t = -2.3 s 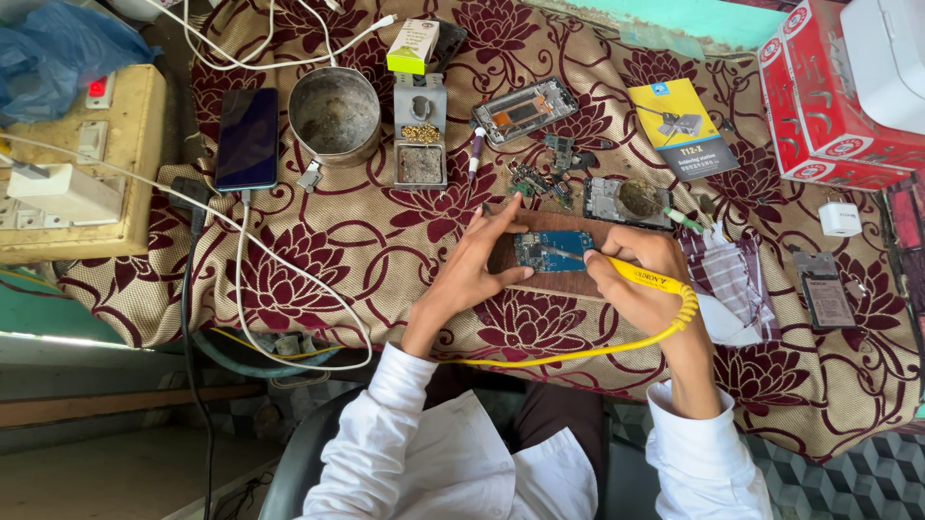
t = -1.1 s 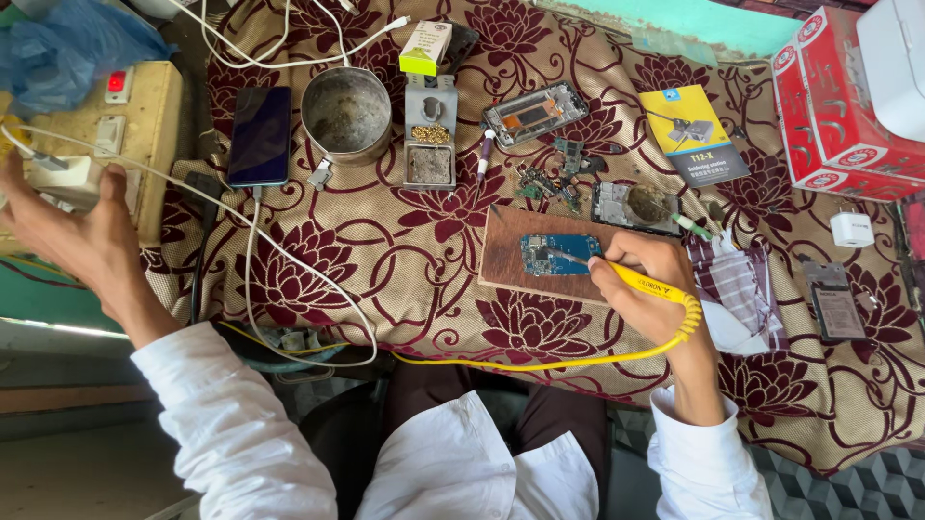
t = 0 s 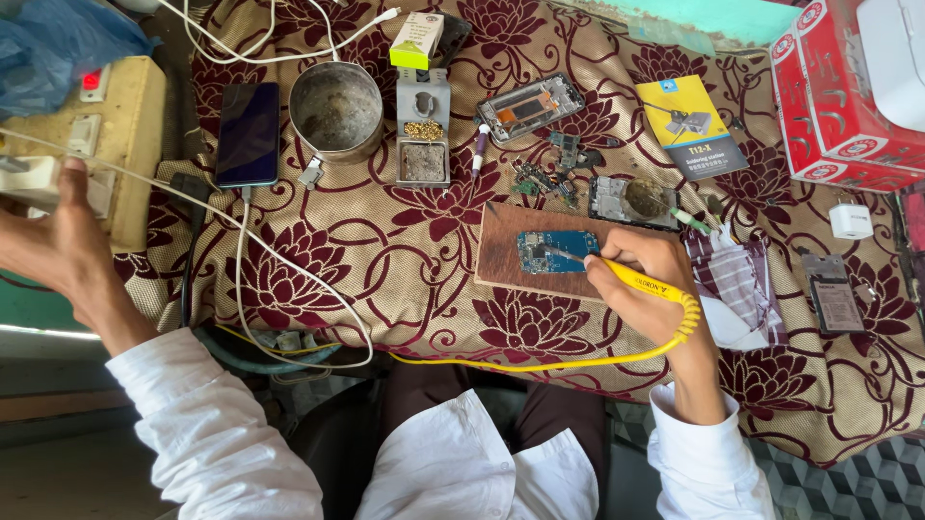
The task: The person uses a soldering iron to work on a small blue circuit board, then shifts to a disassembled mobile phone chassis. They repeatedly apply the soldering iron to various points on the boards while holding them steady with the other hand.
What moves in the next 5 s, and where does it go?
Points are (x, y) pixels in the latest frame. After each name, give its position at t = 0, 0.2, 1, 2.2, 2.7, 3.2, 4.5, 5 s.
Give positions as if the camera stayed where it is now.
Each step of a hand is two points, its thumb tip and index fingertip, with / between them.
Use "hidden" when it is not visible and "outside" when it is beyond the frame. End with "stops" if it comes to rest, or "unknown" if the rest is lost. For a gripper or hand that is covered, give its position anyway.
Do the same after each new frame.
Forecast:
left hand: (82, 185)/(29, 173) (95, 185)/(19, 164) (55, 202)/outside (92, 190)/(3, 176) unknown

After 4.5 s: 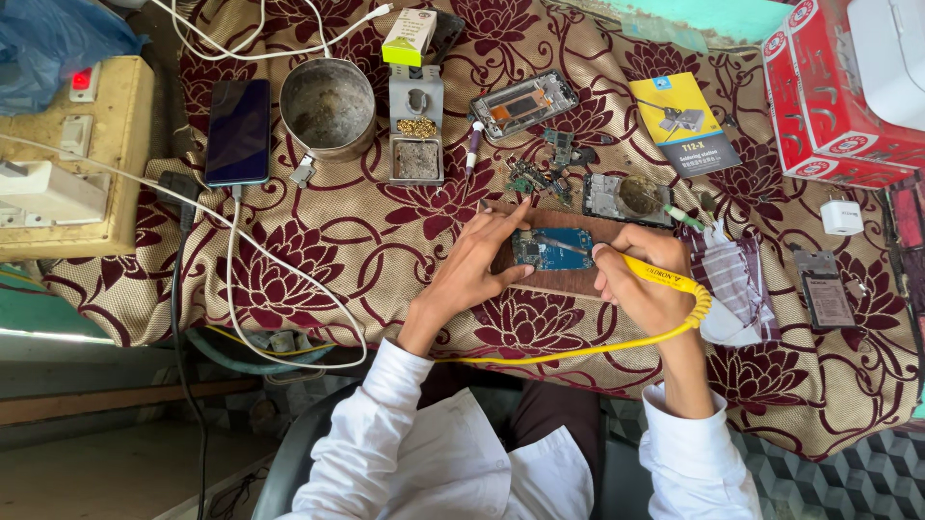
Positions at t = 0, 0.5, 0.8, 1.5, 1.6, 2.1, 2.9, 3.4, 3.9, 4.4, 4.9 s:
yellow soldering iron: (630, 266) (624, 268) (630, 278) (634, 276) (635, 267) (630, 262) (629, 300) (624, 300) (645, 288) (634, 299) (626, 313)
right hand: (599, 251)/(606, 270) (592, 260)/(602, 268) (600, 265)/(608, 272) (603, 264)/(609, 274) (604, 257)/(609, 268) (599, 253)/(607, 263) (605, 287)/(610, 300) (598, 286)/(605, 300) (620, 270)/(616, 293) (604, 285)/(609, 294) (604, 302)/(606, 299)

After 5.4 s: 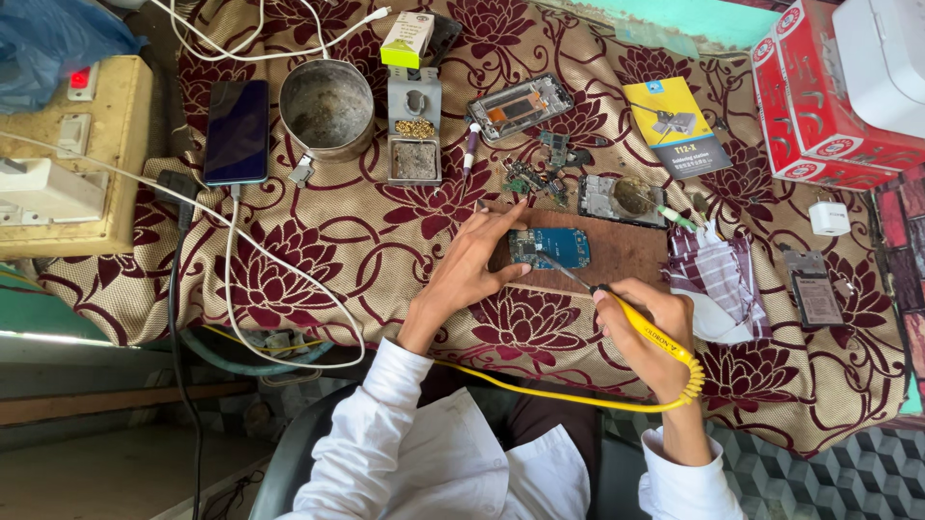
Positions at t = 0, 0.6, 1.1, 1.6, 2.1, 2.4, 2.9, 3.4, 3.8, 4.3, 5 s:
yellow soldering iron: (624, 309) (621, 306) (626, 300) (622, 302) (623, 312) (626, 308) (600, 315) (632, 307) (620, 311) (622, 305) (630, 316)
right hand: (601, 297)/(601, 303) (597, 298)/(598, 302) (600, 288)/(597, 300) (595, 288)/(593, 302) (601, 301)/(599, 310) (598, 294)/(596, 306) (581, 303)/(586, 307) (603, 290)/(600, 305) (595, 297)/(593, 306) (595, 291)/(593, 302) (605, 296)/(602, 303)

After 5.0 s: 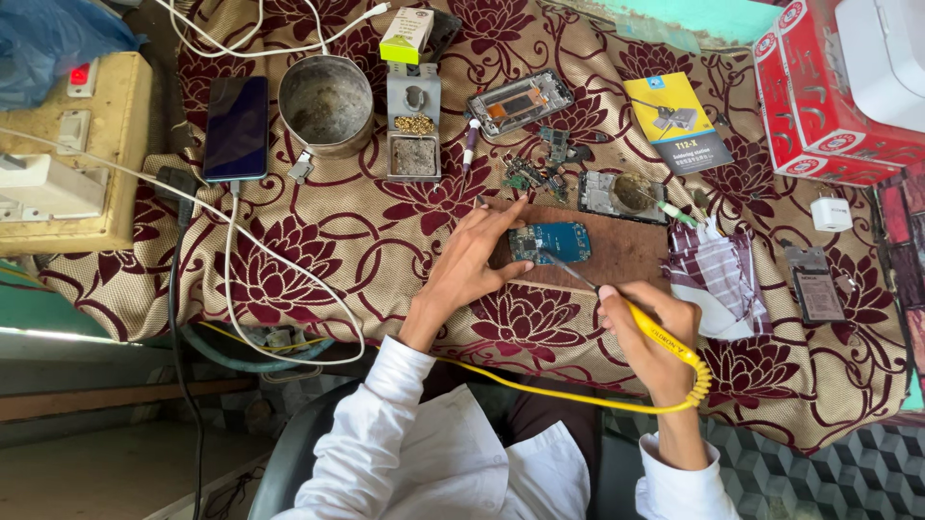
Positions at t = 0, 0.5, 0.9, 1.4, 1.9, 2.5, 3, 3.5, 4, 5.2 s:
yellow soldering iron: (632, 312) (636, 297) (632, 298) (630, 301) (628, 303) (619, 302) (617, 316) (618, 310) (609, 312) (614, 317)
right hand: (607, 291)/(604, 299) (606, 284)/(604, 291) (603, 289)/(604, 292) (602, 289)/(601, 294) (602, 295)/(603, 294) (593, 292)/(592, 281) (591, 316)/(594, 288) (597, 303)/(597, 293) (588, 305)/(591, 289) (592, 315)/(596, 294)

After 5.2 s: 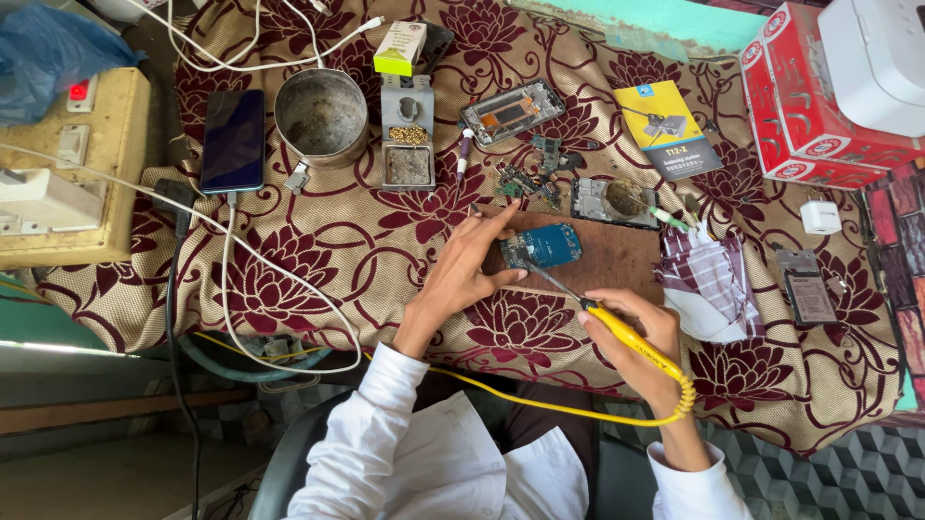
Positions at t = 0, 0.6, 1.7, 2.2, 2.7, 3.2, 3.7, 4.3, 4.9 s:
yellow soldering iron: (607, 321) (611, 324) (614, 316) (613, 303) (608, 313) (601, 319) (609, 304) (606, 318) (633, 307)
right hand: (585, 319)/(589, 298) (595, 314)/(590, 303) (594, 310)/(592, 299) (590, 294)/(587, 292) (587, 313)/(583, 296) (584, 311)/(582, 300) (587, 290)/(588, 299) (586, 305)/(583, 304) (619, 302)/(612, 286)

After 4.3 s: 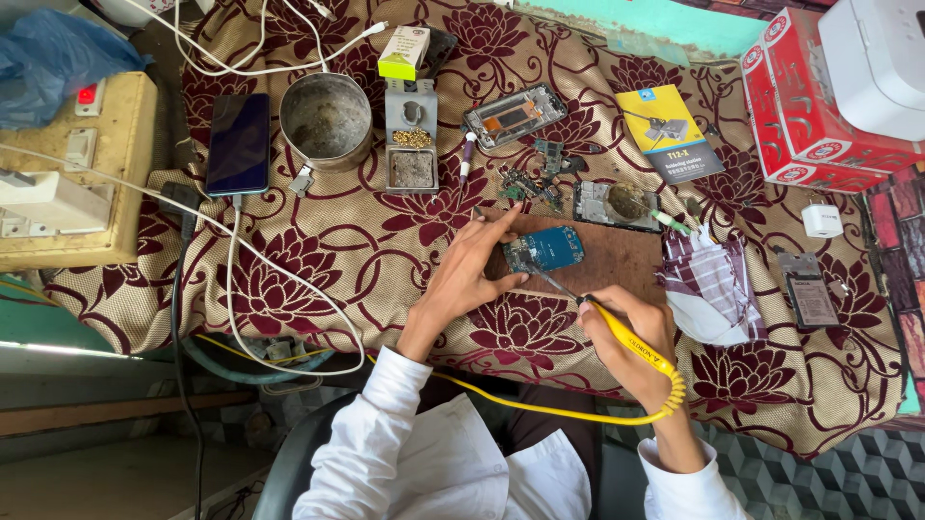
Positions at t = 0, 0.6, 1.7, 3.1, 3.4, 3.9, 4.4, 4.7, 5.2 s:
yellow soldering iron: (608, 321) (634, 310) (602, 319) (655, 298) (651, 293) (633, 251) (621, 248) (639, 260) (657, 288)
blue circuit board with screen: (543, 250) (541, 248) (534, 219) (537, 241) stops
left hand: (523, 282)/(516, 196) (523, 274)/(519, 204) (512, 232)/(504, 229) (525, 279)/(533, 199) (528, 279)/(528, 192) stops
right hand: (588, 308)/(585, 306) (621, 304)/(614, 289) (586, 308)/(588, 289) (635, 284)/(630, 286) (628, 276)/(624, 280) (604, 242)/(615, 258) (592, 246)/(597, 250) (612, 255)/(611, 257) (632, 278)/(628, 280)

